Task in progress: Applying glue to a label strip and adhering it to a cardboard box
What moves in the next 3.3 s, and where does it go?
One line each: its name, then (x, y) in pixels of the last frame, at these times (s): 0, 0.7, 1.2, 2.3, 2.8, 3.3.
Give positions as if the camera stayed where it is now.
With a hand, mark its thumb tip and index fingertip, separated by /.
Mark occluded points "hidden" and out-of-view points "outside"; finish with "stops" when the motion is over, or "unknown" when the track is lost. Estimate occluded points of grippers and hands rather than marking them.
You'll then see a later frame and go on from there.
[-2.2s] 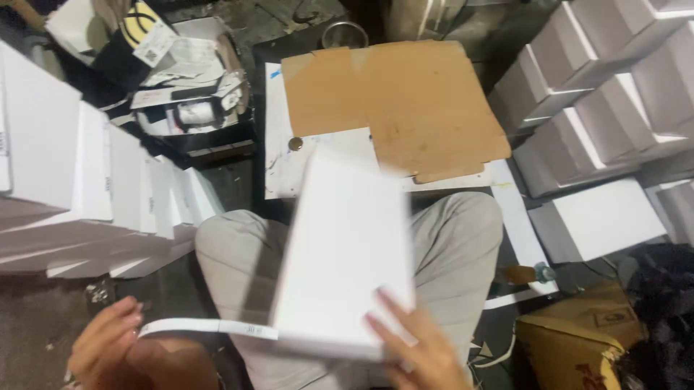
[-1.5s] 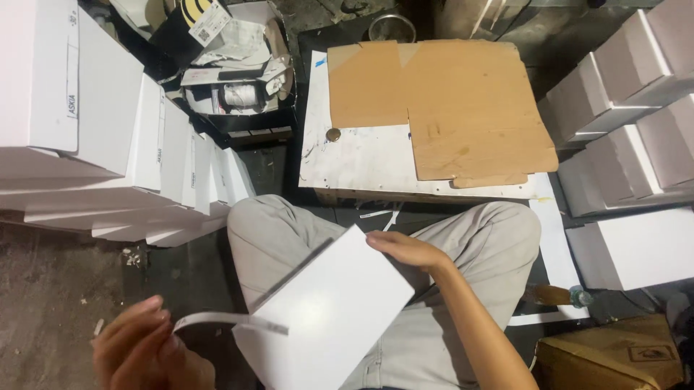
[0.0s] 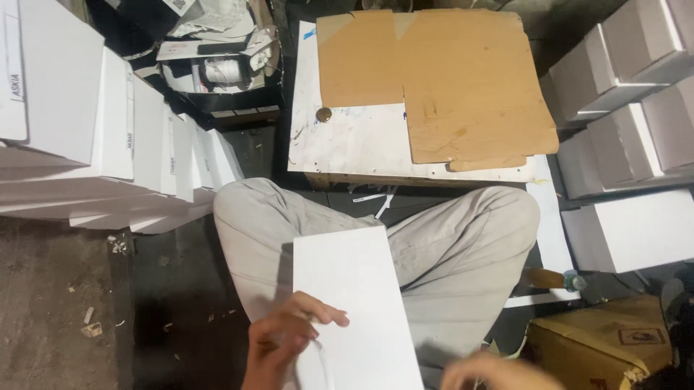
white cardboard box: (354, 312) (347, 268) stops
white printed label strip: (322, 360) hidden hidden (348, 276) (339, 268) (331, 260)
small round brown cap: (323, 114) (319, 113) (320, 111) (68, 280) hidden hidden
left hand: (305, 333)/(318, 340) (293, 301)/(298, 303) (299, 301)/(303, 306) (332, 269)/(334, 263) unknown

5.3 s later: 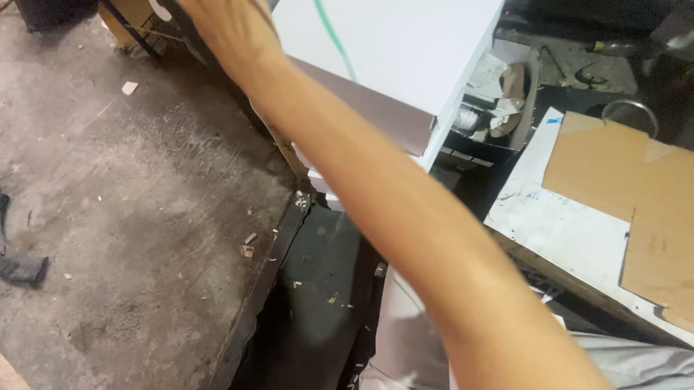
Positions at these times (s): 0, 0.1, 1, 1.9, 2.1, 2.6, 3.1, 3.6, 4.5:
white cardboard box: outside outside outside outside outside outside (523, 387) (537, 386) outside
left hand: (542, 373)/(550, 367) (539, 373)/(550, 366) (569, 371)/(568, 376) (560, 356)/(558, 362) (555, 354)/(551, 361) (567, 360)/(562, 366) (587, 378)/(592, 382) (615, 359)/(606, 362) outside

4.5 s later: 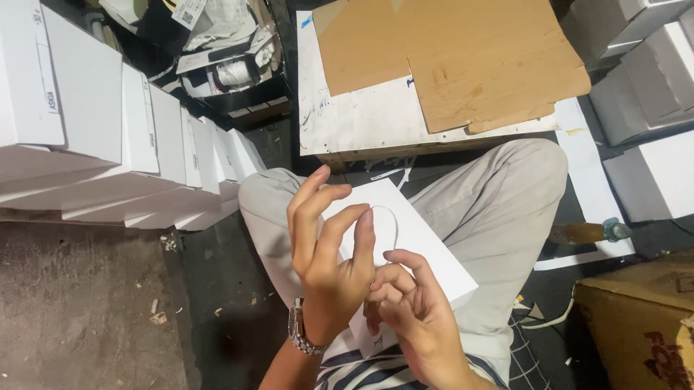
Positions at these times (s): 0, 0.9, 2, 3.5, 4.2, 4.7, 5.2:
white cardboard box: (396, 260) (396, 260) (396, 260) (392, 260) (382, 254) stops
white printed label strip: (396, 233) (458, 354) (594, 246) (445, 176) (341, 240) (350, 244) (355, 242)
left hand: (362, 210)/(364, 210) (420, 368)/(422, 362) (333, 324)/(351, 343) (416, 312)/(398, 229) (295, 245)/(291, 228) (303, 250)/(287, 240) (318, 260)/(289, 244)
right hand: (384, 304)/(385, 258) (499, 339)/(486, 309) (640, 247)/(629, 217) (509, 210)/(538, 113) (387, 225)/(365, 185) (402, 227)/(385, 186) (405, 219)/(388, 182)

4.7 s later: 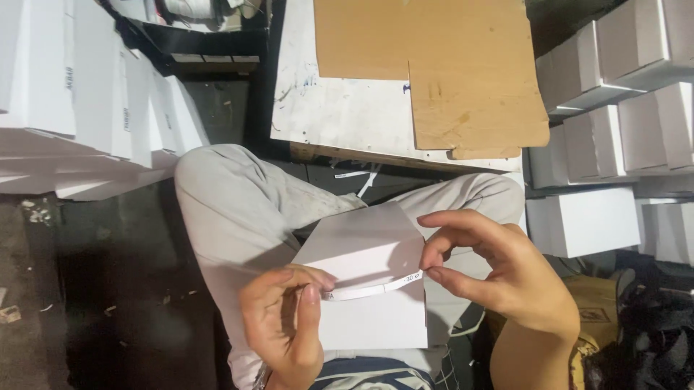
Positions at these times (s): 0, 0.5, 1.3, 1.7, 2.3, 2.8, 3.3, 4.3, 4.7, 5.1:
white printed label strip: (374, 289) (377, 287) (369, 277) (370, 277) (365, 279) (364, 277) (363, 279) (366, 275) stops
left hand: (308, 288)/(290, 274) (323, 300)/(291, 279) (317, 290)/(283, 276) (316, 289)/(284, 278) (315, 291)/(282, 282) (314, 292)/(284, 281) (314, 295)/(287, 284) (316, 292)/(294, 277) stops
right hand: (431, 275)/(421, 225) (432, 264)/(422, 220) (427, 261)/(419, 220) (430, 262)/(424, 222) (423, 264)/(419, 218) (419, 260)/(414, 213) stops

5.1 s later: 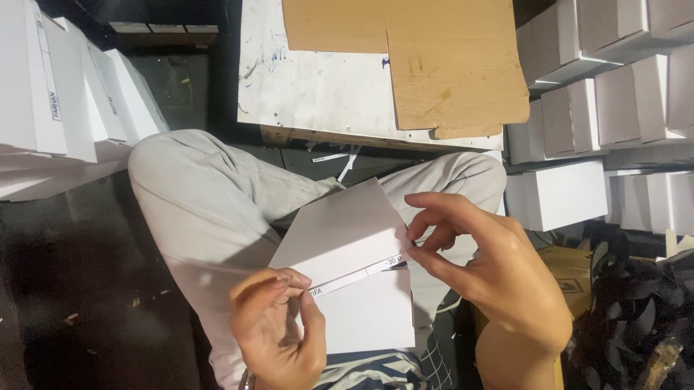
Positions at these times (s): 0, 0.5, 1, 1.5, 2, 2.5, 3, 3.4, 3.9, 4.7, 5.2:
left hand: (305, 293)/(281, 281) (302, 291)/(281, 275) (303, 290)/(282, 273) (304, 290)/(277, 277) (305, 289)/(279, 274) (302, 290)/(272, 274) (300, 289)/(270, 272) (303, 292)/(279, 278) (306, 300)/(295, 303) (305, 298)/(318, 290) (307, 298)/(323, 279)
right hand: (413, 254)/(408, 203) (415, 253)/(410, 203) (417, 250)/(414, 203) (418, 250)/(415, 207) (416, 250)/(421, 210) (416, 253)/(422, 208) (410, 247)/(414, 192) (416, 249)/(416, 200) (420, 258)/(420, 212) stops

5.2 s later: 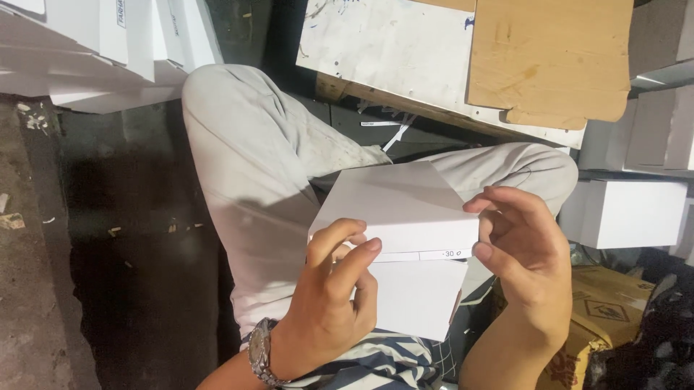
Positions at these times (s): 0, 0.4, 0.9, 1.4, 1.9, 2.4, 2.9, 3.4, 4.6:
white cardboard box: (398, 248) (397, 249) (397, 250) (397, 249) (399, 250) (396, 251) (400, 256) (431, 279) (450, 278)
white printed label strip: (414, 256) (413, 254) (413, 255) (413, 257) (414, 255) (412, 258) (415, 259) (433, 292) (469, 284)
left hand: (344, 262)/(372, 247) (346, 257)/(375, 241) (348, 258)/(375, 240) (345, 258)/(362, 247) (352, 258)/(334, 235) (347, 257)/(327, 214) (343, 251)/(362, 233) (374, 290)/(387, 254) (363, 247)/(383, 258)
right hand: (478, 246)/(488, 195) (477, 244)/(489, 193) (476, 247)/(488, 194) (477, 247)/(487, 194) (479, 245)/(486, 195) (479, 248)/(485, 197) (484, 250)/(484, 216) (496, 283)/(498, 243) (580, 280)/(562, 292)

